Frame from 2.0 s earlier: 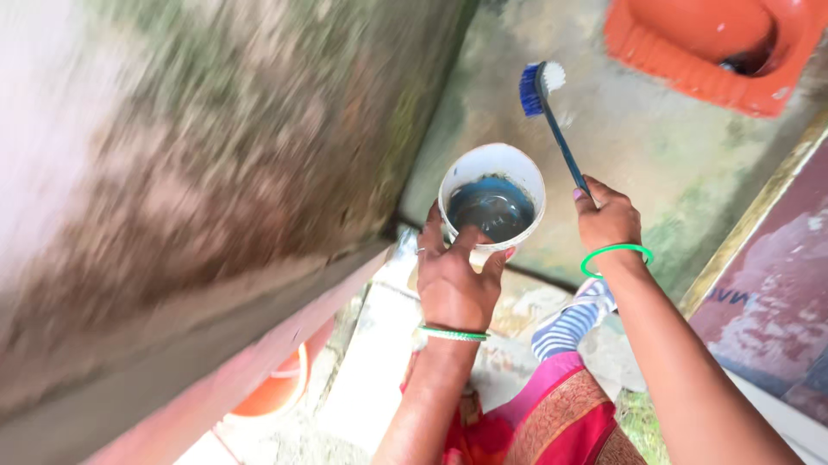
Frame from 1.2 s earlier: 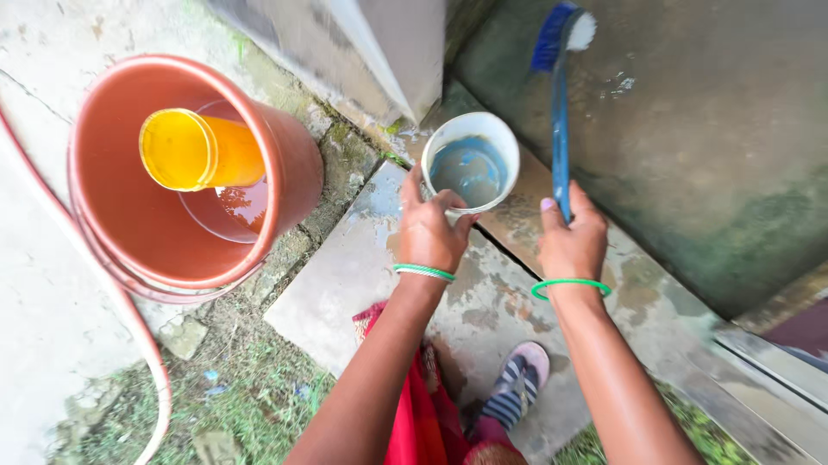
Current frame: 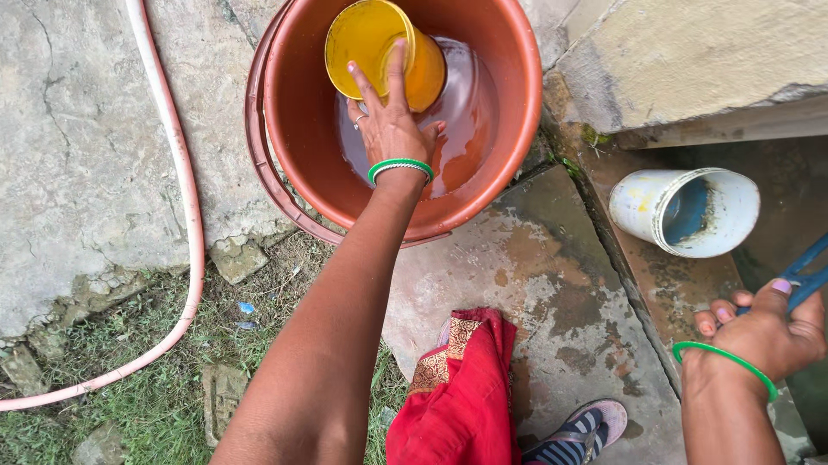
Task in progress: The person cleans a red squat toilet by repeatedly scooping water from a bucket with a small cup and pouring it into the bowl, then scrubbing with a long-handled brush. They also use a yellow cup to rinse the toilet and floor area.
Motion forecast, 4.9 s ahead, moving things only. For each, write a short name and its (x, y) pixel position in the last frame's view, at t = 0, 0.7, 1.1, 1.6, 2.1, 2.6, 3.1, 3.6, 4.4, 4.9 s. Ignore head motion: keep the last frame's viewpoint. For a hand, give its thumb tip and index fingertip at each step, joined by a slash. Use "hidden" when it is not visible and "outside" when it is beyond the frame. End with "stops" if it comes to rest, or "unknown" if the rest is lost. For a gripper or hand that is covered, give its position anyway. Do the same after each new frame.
yellow plastic mug: (383, 57) (392, 96) (400, 112) (476, 78) hidden hidden outside hidden outside hidden
blue long-handled toilet brush: (802, 274) (820, 271) outside outside hidden outside outside outside outside outside
left hand: (438, 130)/(389, 42) (426, 120)/(413, 105) (423, 119)/(417, 112) (466, 152)/(440, 114) unknown
right hand: (779, 282)/(782, 275) outside/(809, 293) outside outside outside outside outside outside outside outside

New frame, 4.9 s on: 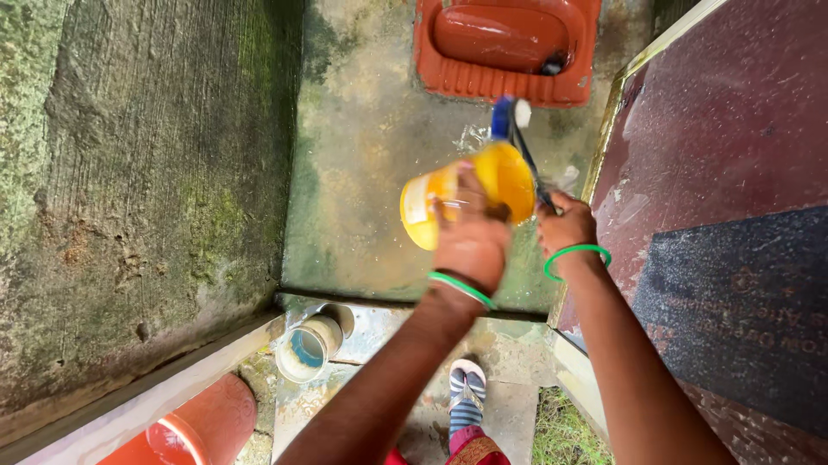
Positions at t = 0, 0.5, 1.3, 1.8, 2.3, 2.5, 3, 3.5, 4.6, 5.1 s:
yellow plastic mug: (463, 196) (407, 254) (559, 194) (474, 227) (484, 154) (452, 139) (479, 117) (426, 208) outside (187, 452)
blue long-handled toilet brush: (524, 152) (484, 219) (597, 197) (538, 210) (591, 200) (580, 204) (573, 209) (533, 216) (279, 417) (236, 422)
left hand: (494, 234)/(490, 210) (413, 293)/(404, 269) (565, 229)/(557, 199) (545, 268)/(542, 239) (543, 196)/(535, 194) (517, 163)/(506, 158) (532, 174)/(523, 157) (431, 215)/(409, 204) outside (208, 438)/(210, 434)
right hand: (533, 204)/(539, 188) (503, 271)/(506, 256) (601, 255)/(600, 238) (548, 237)/(542, 236) (616, 230)/(602, 228) (612, 234)/(597, 234) (601, 233)/(588, 236) (556, 241)/(547, 236) (297, 452)/(289, 437) (255, 433)/(252, 436)

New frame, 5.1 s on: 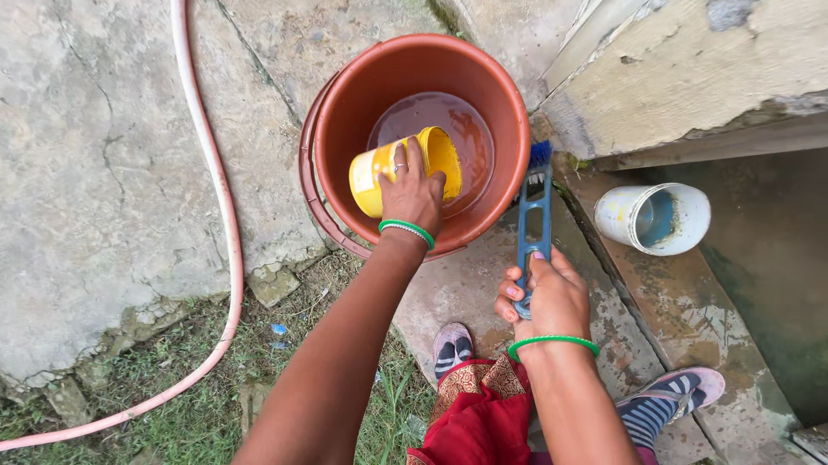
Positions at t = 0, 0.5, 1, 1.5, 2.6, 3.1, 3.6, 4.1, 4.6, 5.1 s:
yellow plastic mug: (404, 172) (423, 171) (454, 157) (423, 165) outside outside outside outside outside outside
blue long-handled toilet brush: (536, 222) (534, 209) (534, 206) (556, 243) outside outside outside outside outside outside
left hand: (435, 187)/(433, 184) (465, 184)/(447, 162) (457, 173)/(455, 168) (424, 216)/(410, 206) outside outside outside outside outside outside
right hand: (535, 254)/(531, 254) (533, 237)/(526, 226) (535, 240)/(528, 228) (563, 285)/(552, 260) outside outside outside outside outside outside

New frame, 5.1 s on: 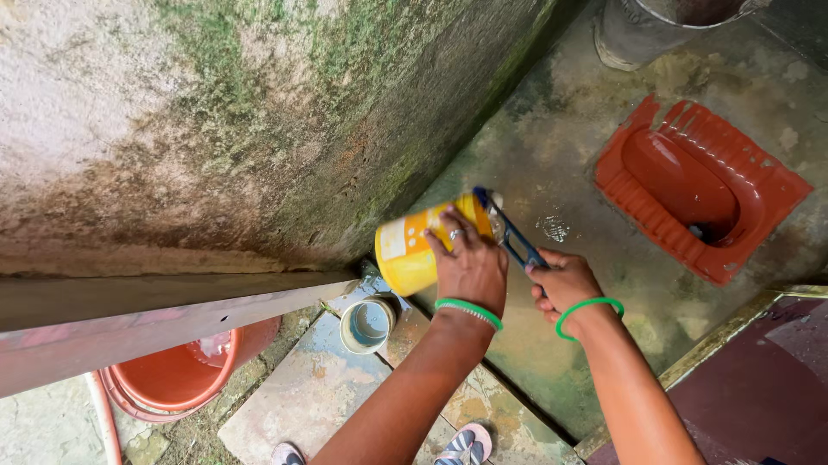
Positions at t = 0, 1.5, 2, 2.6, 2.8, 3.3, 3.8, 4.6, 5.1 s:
yellow plastic mug: (430, 243) (466, 247) (580, 343) (689, 315) (614, 351) (802, 338) (673, 387) (728, 395) (630, 369)
blue long-handled toilet brush: (510, 235) (531, 255) (632, 347) (701, 369) (644, 393) (796, 444) (674, 444) (747, 438) (660, 464)
left hand: (491, 253)/(473, 241) (475, 259)/(446, 246) (627, 407)/(621, 386) (668, 347)/(685, 320) (618, 394)/(644, 368) outside (654, 412)/(675, 389) (717, 414)/(721, 383) (670, 437)/(688, 399)
right hand: (527, 271)/(523, 255) (553, 316)/(552, 285) (643, 415)/(642, 395) (690, 413)/(699, 395) (645, 437)/(639, 420) (784, 446)/(775, 435) outside/(669, 451) outside (652, 464)/(649, 449)

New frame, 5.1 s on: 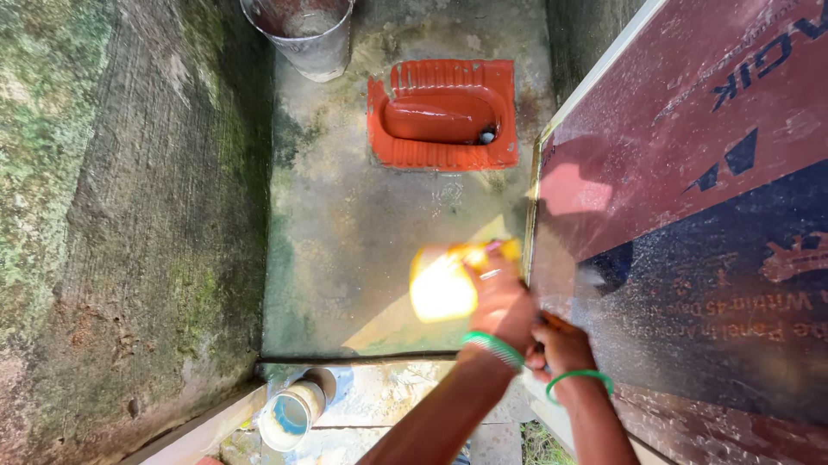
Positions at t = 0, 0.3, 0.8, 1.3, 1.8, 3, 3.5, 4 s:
yellow plastic mug: (459, 279) (505, 190) (459, 267) (485, 182) (384, 299) outside outside outside
blue long-handled toilet brush: (538, 319) (587, 296) (515, 286) (474, 261) (432, 235) outside outside outside
left hand: (518, 299)/(508, 262) (570, 219)/(554, 189) (474, 285)/(466, 259) (560, 232)/(546, 208) (381, 291)/(362, 289) outside outside (207, 463)/outside
right hand: (532, 326)/(527, 315) (584, 278)/(578, 266) (534, 314)/(527, 301) (560, 253)/(551, 252) (463, 274)/(460, 252) outside outside outside/(240, 458)

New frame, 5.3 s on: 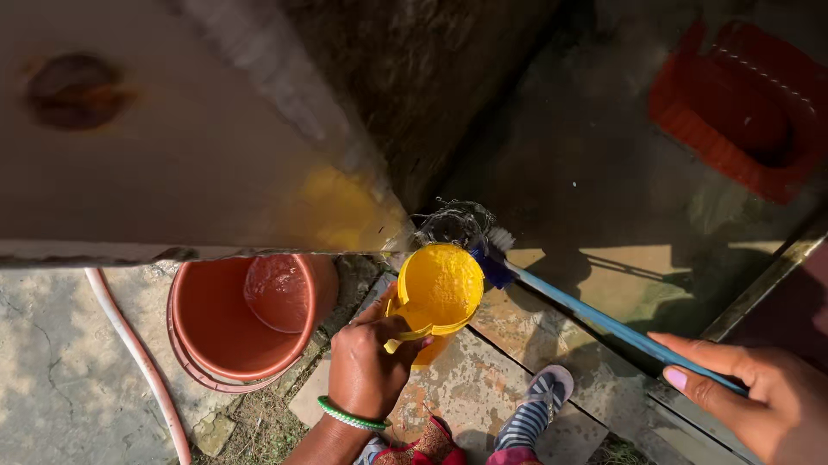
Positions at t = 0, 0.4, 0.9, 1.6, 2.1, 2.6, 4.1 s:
yellow plastic mug: (436, 297) (627, 244) (751, 44) outside (817, 27) (789, 41) (794, 26)
blue long-handled toilet brush: (595, 316) (760, 260) outside outside outside outside outside
left hand: (425, 336)/(406, 323) (604, 284)/(595, 265) (795, 78)/(801, 75) outside (797, 31)/(807, 21) (795, 34)/(785, 0) (765, 40)/(769, 24)
right hand: (668, 373)/(657, 346) (820, 343)/(815, 322) outside outside outside outside outside

